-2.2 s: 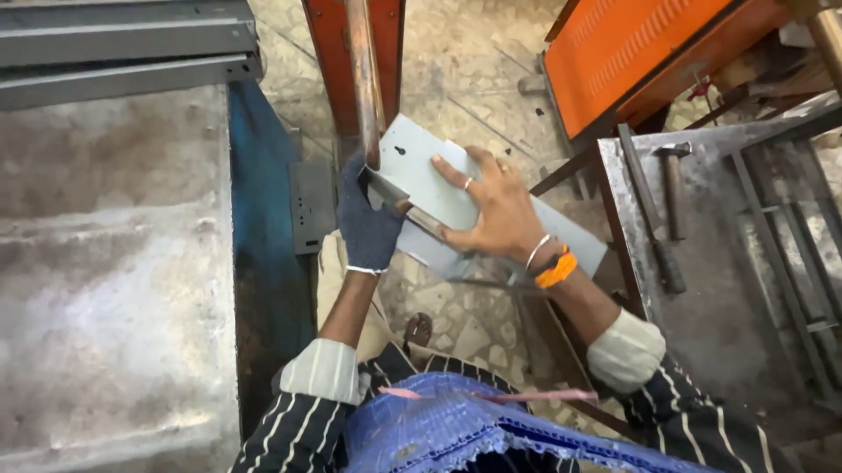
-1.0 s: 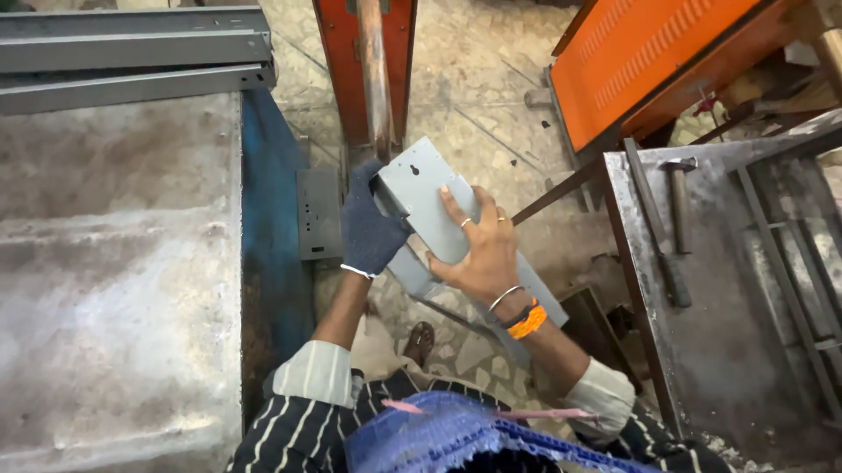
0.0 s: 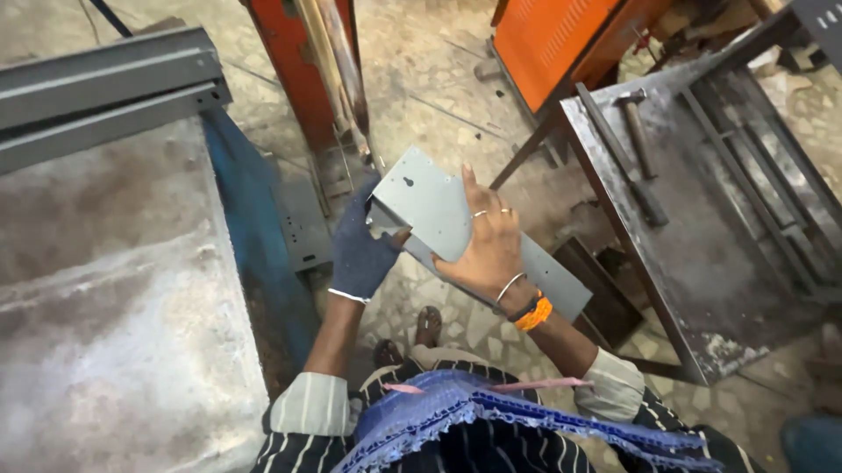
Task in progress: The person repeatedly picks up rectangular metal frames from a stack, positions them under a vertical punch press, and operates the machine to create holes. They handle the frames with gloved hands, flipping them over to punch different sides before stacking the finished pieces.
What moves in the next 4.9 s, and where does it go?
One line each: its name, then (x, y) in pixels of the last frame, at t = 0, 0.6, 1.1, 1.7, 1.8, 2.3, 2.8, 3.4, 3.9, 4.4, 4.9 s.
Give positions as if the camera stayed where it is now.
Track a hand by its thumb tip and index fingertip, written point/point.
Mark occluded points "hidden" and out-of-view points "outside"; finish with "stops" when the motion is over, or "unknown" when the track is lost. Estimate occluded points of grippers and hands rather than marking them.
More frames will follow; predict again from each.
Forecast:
grey rectangular sheet-metal frame: (467, 243) (506, 271) (525, 277) (411, 274) (388, 272) (381, 257) (404, 256) (403, 297) (352, 330) (336, 303) (320, 256)
small flat metal strip: hidden (383, 221) hidden hidden hidden (475, 190) (211, 173) (367, 222) (318, 226) (282, 218) (256, 166)
left hand: (410, 231)/(375, 180) (382, 238)/(382, 238) (352, 222)/(359, 234) (406, 209)/(403, 220) (432, 204)/(424, 212) (462, 220)/(455, 203) (205, 198)/(216, 203) (354, 234)/(366, 256) (313, 244)/(330, 261) (267, 235)/(291, 248) (244, 181)/(268, 199)
right hand: (437, 257)/(475, 166) (473, 286)/(511, 194) (581, 304)/(648, 180) (578, 222)/(606, 139) (529, 239)/(536, 179) (452, 259)/(459, 255) (473, 267)/(494, 249) (491, 273)/(487, 253) (420, 241)/(407, 224) (385, 278)/(382, 176) (348, 225)/(341, 115)

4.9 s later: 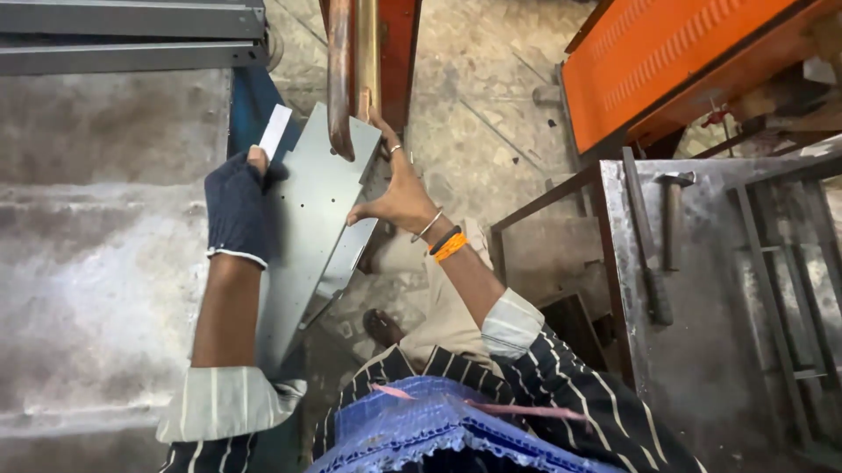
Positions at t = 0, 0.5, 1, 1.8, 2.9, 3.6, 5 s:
grey rectangular sheet-metal frame: (309, 243) (312, 255) (316, 260) (330, 251) (327, 253) (332, 256) (323, 267)
small flat metal strip: (274, 134) (278, 161) (349, 237) (420, 161) (405, 147) (403, 145) (395, 163)
left hand: (256, 146)/(277, 170) (264, 178)/(287, 197) (331, 244)/(322, 228) (342, 192)/(323, 143) (343, 183)/(324, 144) (344, 182)/(326, 142) (333, 199)/(321, 164)
right hand: (346, 222)/(374, 109) (353, 232)/(378, 123) (359, 248)/(358, 239) (425, 166)/(418, 152) (398, 203)/(391, 136) (359, 192)/(388, 131) (364, 203)/(380, 148)

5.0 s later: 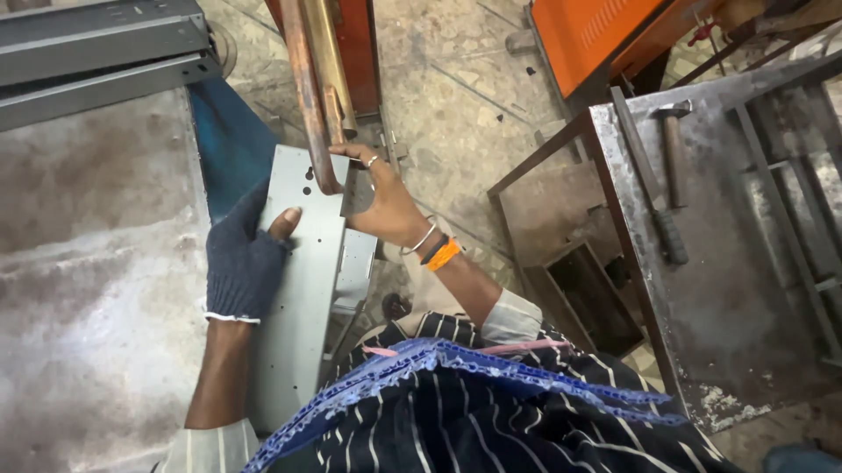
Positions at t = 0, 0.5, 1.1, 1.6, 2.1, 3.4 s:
grey rectangular sheet-metal frame: (303, 282) (302, 285) (301, 284) (298, 279) (302, 283) (222, 251)
small flat metal strip: (355, 160) (352, 162) (355, 162) (355, 160) (360, 164) (332, 166)
left hand: (296, 212)/(277, 177) (296, 215)/(274, 180) (296, 212)/(277, 178) (297, 210)/(278, 177) (298, 214)/(278, 181) (255, 153)/(226, 128)
right hand: (332, 208)/(336, 148) (345, 171)/(330, 155) (353, 176)/(339, 152) (321, 212)/(343, 149) (321, 211)/(348, 156) (318, 243)/(333, 158)

